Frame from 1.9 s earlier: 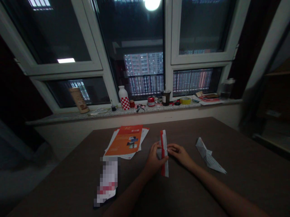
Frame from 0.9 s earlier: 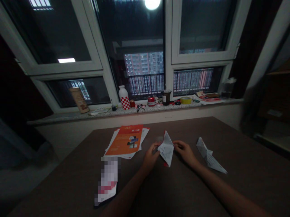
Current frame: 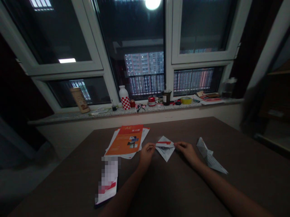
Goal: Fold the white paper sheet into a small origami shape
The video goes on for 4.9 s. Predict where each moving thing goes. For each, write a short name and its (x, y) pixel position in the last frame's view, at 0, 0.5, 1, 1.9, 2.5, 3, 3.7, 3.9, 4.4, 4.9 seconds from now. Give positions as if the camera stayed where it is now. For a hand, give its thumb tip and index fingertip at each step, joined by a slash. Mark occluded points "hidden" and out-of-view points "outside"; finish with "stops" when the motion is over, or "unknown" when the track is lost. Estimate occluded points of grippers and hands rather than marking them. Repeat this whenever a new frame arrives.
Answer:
white folded paper with red stripe: (165, 149) (165, 149) (166, 151) (165, 153) (165, 156) (164, 160) (163, 164) (164, 164) (164, 163) (165, 157)
right hand: (175, 144)/(174, 146) (174, 147)/(174, 143) (173, 147)/(173, 148) (172, 148)/(172, 150) (172, 150)/(173, 151) (170, 152)/(170, 153) (169, 154)/(168, 155) (169, 154)/(169, 155) (170, 154)/(170, 155) (172, 150)/(171, 150)

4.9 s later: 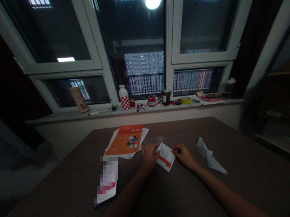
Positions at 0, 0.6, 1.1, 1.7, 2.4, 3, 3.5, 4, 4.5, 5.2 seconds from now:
left hand: (158, 151)/(160, 146) (164, 157)/(165, 151) (166, 158)/(165, 152) (166, 157)/(165, 150) (166, 155)/(164, 149) (165, 158)/(162, 148) (164, 158)/(162, 147) (164, 158)/(161, 146) (164, 157)/(158, 146) (161, 152)/(162, 152)
right hand: (172, 151)/(171, 150) (170, 155)/(168, 150) (171, 154)/(170, 153) (171, 154)/(168, 152) (172, 156)/(168, 153) (170, 158)/(168, 155) (170, 156)/(163, 150) (169, 156)/(164, 149) (170, 155)/(167, 147) (169, 151)/(169, 151)

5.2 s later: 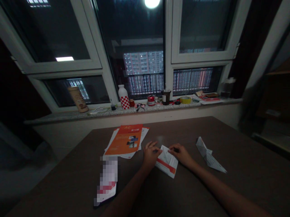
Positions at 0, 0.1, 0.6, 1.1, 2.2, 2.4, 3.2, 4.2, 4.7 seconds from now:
white folded paper with red stripe: (167, 161) (167, 161) (166, 164) (165, 164) (166, 164) (167, 163) (168, 166) (165, 155) (165, 154)

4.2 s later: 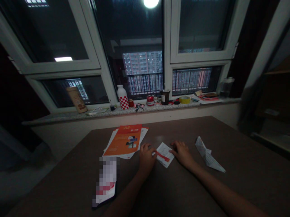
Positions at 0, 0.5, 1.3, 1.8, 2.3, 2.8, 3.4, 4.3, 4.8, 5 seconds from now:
left hand: (156, 153)/(156, 152) (156, 154)/(157, 153) (159, 157)/(156, 150) (163, 158)/(158, 150) (165, 160)/(160, 152) (167, 162)/(160, 151) (162, 157)/(161, 152) (163, 157)/(163, 152) (163, 156)/(162, 148) (163, 156)/(162, 149)
right hand: (171, 150)/(171, 146) (173, 153)/(170, 152) (171, 152)/(170, 150) (171, 153)/(169, 152) (170, 157)/(169, 152) (170, 157)/(168, 151) (168, 156)/(167, 152) (170, 158)/(167, 157) stops

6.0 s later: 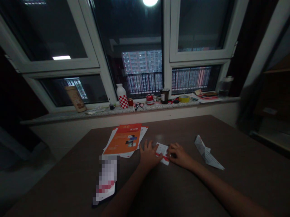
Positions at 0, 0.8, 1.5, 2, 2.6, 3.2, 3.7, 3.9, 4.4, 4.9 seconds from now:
left hand: (162, 155)/(158, 144) (161, 155)/(158, 142) (163, 161)/(163, 151) (165, 163)/(161, 149) (165, 161)/(162, 149) (163, 157)/(162, 154) (158, 153)/(159, 154) (157, 152)/(160, 154) (156, 149)/(157, 148) (157, 150)/(159, 150)
right hand: (168, 158)/(168, 157) (168, 158)/(168, 157) (169, 160)/(167, 156) (169, 159)/(166, 154) (169, 156)/(165, 153) (169, 154)/(166, 155) (168, 151)/(167, 152) (168, 153)/(169, 153) (169, 148)/(169, 150) (168, 149)/(166, 148)

